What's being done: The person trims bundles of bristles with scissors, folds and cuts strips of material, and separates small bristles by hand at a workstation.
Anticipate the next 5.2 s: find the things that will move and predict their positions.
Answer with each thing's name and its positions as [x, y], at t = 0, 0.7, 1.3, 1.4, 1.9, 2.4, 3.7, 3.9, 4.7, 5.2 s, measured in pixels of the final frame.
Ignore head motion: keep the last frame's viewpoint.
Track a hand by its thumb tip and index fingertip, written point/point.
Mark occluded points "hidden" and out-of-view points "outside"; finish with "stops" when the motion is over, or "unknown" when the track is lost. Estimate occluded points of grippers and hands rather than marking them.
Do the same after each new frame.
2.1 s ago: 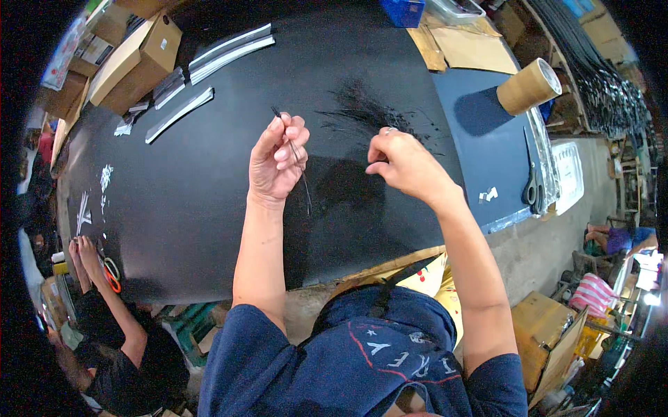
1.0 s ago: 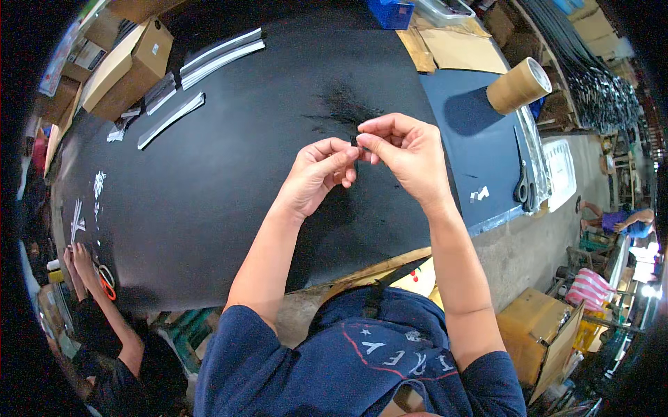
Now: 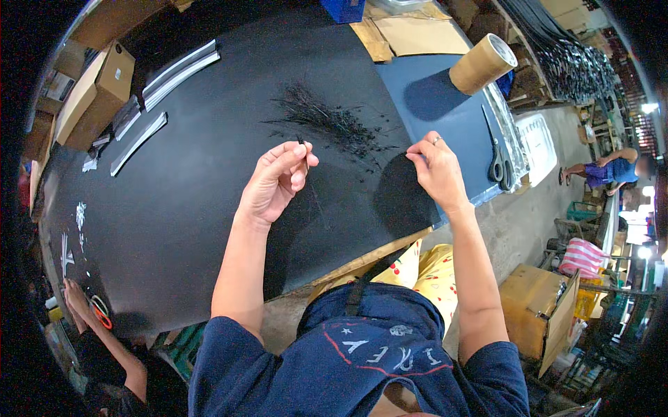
small bundle of thin black bristles: [308, 170] [326, 183] [334, 182] [335, 185] [341, 185] hidden [535, 226] [533, 240] [500, 274] [488, 256]
left hand: [297, 147]/[304, 148] [318, 156]/[329, 155] [328, 162]/[331, 169] [330, 166]/[334, 171] [341, 181]/[343, 181] [313, 161]/[311, 149] [543, 221]/[535, 224] [542, 236]/[537, 238] [510, 259]/[507, 261] [495, 245]/[492, 247]
right hand: [416, 155]/[417, 153] [350, 213]/[342, 204] [351, 168]/[348, 151] [343, 164]/[338, 153] [339, 170]/[337, 171] [322, 174]/[316, 174] [526, 289]/[530, 282] [510, 364]/[507, 372] outside [490, 363]/[490, 378]

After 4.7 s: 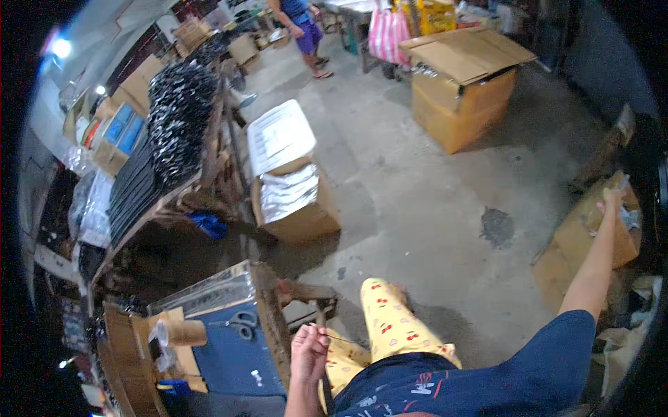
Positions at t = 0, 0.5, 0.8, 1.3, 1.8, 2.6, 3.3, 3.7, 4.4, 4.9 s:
small bundle of thin black bristles: [329, 336] [304, 362] [313, 357] [331, 344] [339, 342] [321, 357] [326, 338] [317, 351] [289, 366] [285, 361]
left hand: [310, 328]/[312, 333] [294, 356]/[297, 355] [305, 351]/[306, 352] [317, 340]/[321, 338] [324, 336]/[328, 334] [301, 341]/[308, 333] [326, 339]/[327, 339] [309, 353]/[308, 353] [266, 372]/[266, 369] [262, 368]/[265, 367]
right hand: [604, 185]/[613, 190] [517, 190]/[539, 178] [448, 265]/[449, 268] [375, 326]/[387, 297] [372, 326]/[380, 299] [508, 244]/[530, 234] [349, 320]/[339, 314] [336, 355]/[327, 352] [312, 360]/[306, 355] [308, 356]/[306, 354]

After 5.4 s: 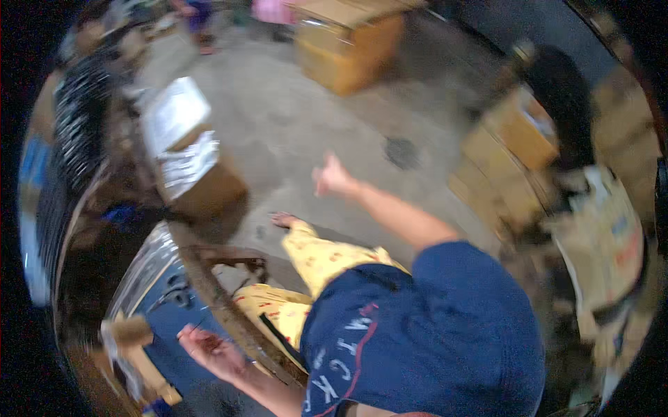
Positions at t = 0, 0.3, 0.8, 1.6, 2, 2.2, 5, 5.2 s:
small bundle of thin black bristles: [200, 332] [203, 334] [202, 356] [228, 331] [229, 327] [229, 326] [249, 278] [239, 306]
left hand: [185, 339]/[187, 331] [188, 338]/[191, 325] [185, 367]/[185, 360] [222, 333]/[227, 332] [215, 333]/[218, 330] [213, 335]/[216, 332] outside/[122, 408] [210, 320]/[206, 309]
right hand: [327, 175]/[333, 165] [489, 157]/[487, 159] [479, 174]/[478, 174] [236, 327]/[229, 327] [242, 322]/[240, 321] [240, 320]/[240, 318] [254, 277]/[251, 273] [251, 292]/[243, 291]

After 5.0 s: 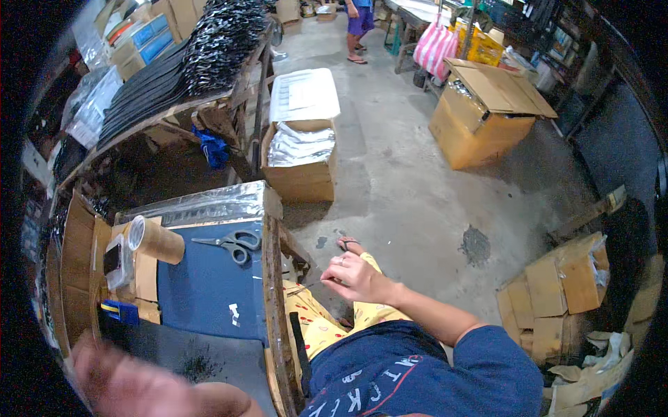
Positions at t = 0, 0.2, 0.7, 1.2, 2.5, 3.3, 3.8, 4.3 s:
small bundle of thin black bristles: [324, 279] [303, 297] [290, 307] [291, 310] [295, 305] [301, 301] stops
left hand: [124, 340]/[121, 314] [273, 294]/[276, 282] [293, 312]/[291, 310] [291, 307]/[294, 308] [294, 310]/[296, 313] [302, 310]/[305, 310] stops
right hand: [328, 281]/[329, 277] [323, 292]/[318, 288] [303, 308]/[299, 303] [296, 295]/[285, 270] [292, 304]/[295, 303] [298, 286]/[299, 286] [300, 286]/[303, 286] [298, 293]/[302, 295]

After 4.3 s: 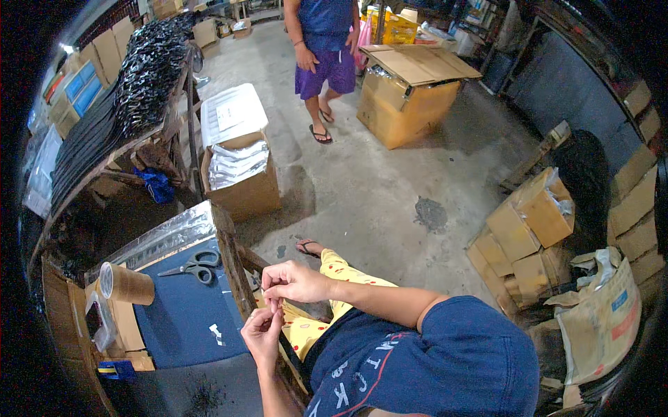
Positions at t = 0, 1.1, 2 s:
small bundle of thin black bristles: [271, 297] [180, 298] [87, 248]
left hand: [279, 311]/[278, 310] [205, 325]/[207, 322] [110, 278]/[110, 275]
right hand: [266, 294]/[270, 295] [175, 304]/[179, 301] [85, 253]/[89, 252]

